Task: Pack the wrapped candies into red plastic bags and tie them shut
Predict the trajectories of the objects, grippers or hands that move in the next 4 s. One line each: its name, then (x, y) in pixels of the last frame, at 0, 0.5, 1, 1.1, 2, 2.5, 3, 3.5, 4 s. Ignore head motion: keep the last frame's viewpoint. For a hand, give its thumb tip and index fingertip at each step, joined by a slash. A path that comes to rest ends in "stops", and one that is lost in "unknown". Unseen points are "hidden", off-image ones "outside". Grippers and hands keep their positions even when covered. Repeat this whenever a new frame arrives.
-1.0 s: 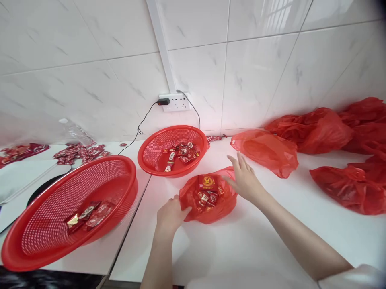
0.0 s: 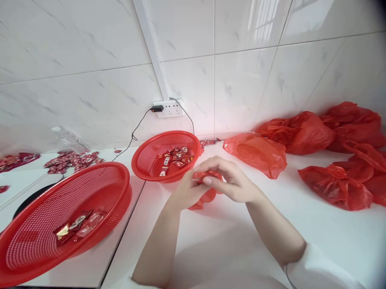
red plastic bag: (204, 191) (203, 183) (204, 188) (203, 186) (204, 194) (208, 197) (219, 173) (216, 193) (243, 200)
left hand: (214, 177)/(214, 172) (198, 159)/(208, 162) (197, 159)/(206, 159) (198, 160)/(206, 161) (201, 167)/(204, 166) (209, 175)/(212, 169) (183, 164)/(189, 174) (194, 184)/(195, 190) (193, 183)/(194, 179)
right hand: (210, 174)/(200, 168) (222, 154)/(220, 153) (221, 181)/(217, 186) (222, 182)/(216, 186) (205, 178)/(201, 175) (213, 155)/(216, 163) (242, 145)/(243, 144) (238, 162)/(237, 164) (253, 190)/(248, 193)

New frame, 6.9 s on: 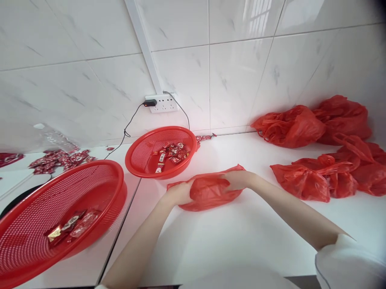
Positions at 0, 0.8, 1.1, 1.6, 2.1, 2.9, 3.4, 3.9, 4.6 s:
red plastic basket: (161, 152) (158, 150) (162, 140) (185, 137) (185, 137) (164, 136) (158, 134) (175, 133) (176, 136)
red plastic bag: (207, 191) (200, 185) stops
handful of wrapped candies: hidden hidden hidden hidden (206, 153) (211, 152) (208, 163) hidden hidden
handful of wrapped candies: hidden hidden hidden hidden hidden hidden hidden (188, 169) (192, 180)
left hand: (197, 199)/(199, 182) (166, 170)/(170, 170) (171, 178)/(170, 174) (184, 182)/(182, 171) (186, 182)/(187, 174) (175, 178)/(176, 172) (174, 176)/(173, 169) (184, 180)/(184, 173) (184, 180)/(188, 174)

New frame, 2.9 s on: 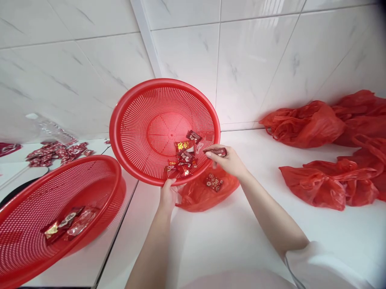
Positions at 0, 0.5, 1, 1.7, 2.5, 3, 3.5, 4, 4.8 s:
red plastic basket: (165, 132) (158, 130) (177, 130) (179, 133) (149, 129) (149, 130) (148, 131) (196, 132) (188, 133)
handful of wrapped candies: (217, 153) (214, 163) hidden hidden hidden hidden hidden hidden hidden
handful of wrapped candies: hidden hidden (191, 170) (195, 181) (213, 165) (223, 154) hidden hidden hidden
handful of wrapped candies: hidden hidden hidden hidden (168, 164) (168, 164) (168, 164) (189, 169) (198, 182)
left hand: (176, 178)/(177, 172) (175, 177)/(174, 169) (186, 181)/(186, 173) (186, 181)/(190, 175) (171, 177)/(174, 172) (172, 177)/(174, 172) (171, 177)/(173, 171) (198, 186)/(195, 173) (189, 183)/(190, 174)
right hand: (207, 154)/(206, 153) (207, 169)/(210, 170) (187, 187)/(187, 165) (197, 185)/(187, 181) (215, 169)/(199, 165) (215, 153)/(209, 161) (211, 168)/(207, 167) (191, 177)/(186, 163) (196, 189)/(190, 178)

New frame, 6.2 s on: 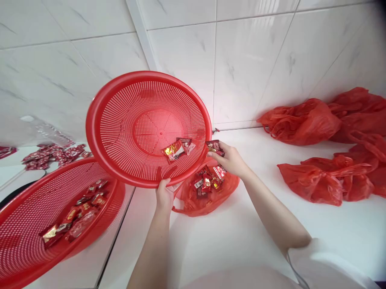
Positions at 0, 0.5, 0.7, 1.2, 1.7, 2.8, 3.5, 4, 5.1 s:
red plastic basket: (149, 129) (157, 129) (157, 130) (155, 130) (160, 130) (199, 134) (179, 130) (176, 133) (149, 132)
handful of wrapped candies: (215, 147) (211, 150) (215, 145) (217, 148) (213, 165) hidden hidden hidden hidden
handful of red and gold wrapped candies: (179, 149) (179, 149) (179, 149) (179, 149) (179, 149) (197, 165) (196, 172) (198, 169) (205, 159)
left hand: (171, 177)/(170, 169) (173, 178)/(171, 168) (172, 178)/(172, 169) (172, 177)/(171, 169) (174, 177)/(172, 168) (192, 184)/(193, 175) (181, 181)/(185, 174) (178, 179)/(181, 176) (170, 177)/(167, 169)
right hand: (209, 153)/(211, 152) (208, 154)/(208, 153) (211, 149)/(212, 150) (215, 153)/(213, 146) (215, 170)/(205, 158) (203, 172)/(197, 161) (205, 177)/(194, 170) (214, 170)/(196, 168) (209, 163)/(208, 161)

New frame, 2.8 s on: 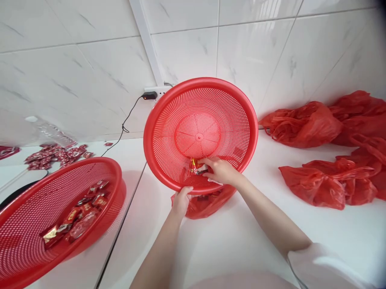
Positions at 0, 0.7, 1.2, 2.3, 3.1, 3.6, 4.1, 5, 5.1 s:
red plastic basket: (55, 223) (55, 223) (55, 223) (55, 223) (55, 223) (73, 213) (110, 183) (147, 152) (147, 152)
red plastic basket: (200, 136) (181, 132) (178, 135) (152, 133) (171, 113) (184, 109) outside (20, 249) (20, 249)
handful of red and gold wrapped candies: (198, 167) (197, 174) (200, 171) (206, 161) (199, 181) stops
left hand: (193, 186)/(194, 176) (182, 182)/(187, 176) (179, 181)/(182, 177) (172, 179)/(168, 171) (156, 182)/(155, 170) (147, 181)/(145, 181) unknown
right hand: (204, 174)/(199, 163) (206, 178)/(195, 172) (216, 172)/(198, 169) (211, 165)/(209, 163) (225, 139)/(220, 142) (228, 139)/(221, 142) (144, 233)/(130, 235) (92, 256)/(91, 240) (108, 248)/(101, 240)

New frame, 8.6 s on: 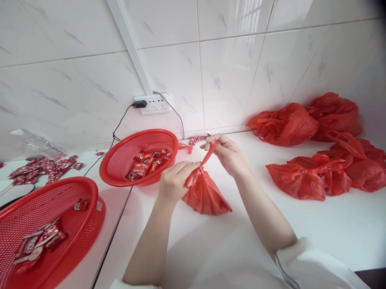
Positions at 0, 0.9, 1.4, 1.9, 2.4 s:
red plastic bag: (205, 193) (213, 187) (266, 186) (327, 186) outside
left hand: (192, 169)/(201, 165) (189, 177)/(184, 187) (184, 175)/(186, 174) (182, 181)/(183, 172) (181, 181)/(182, 172)
right hand: (212, 144)/(207, 144) (203, 176)/(204, 168) unknown

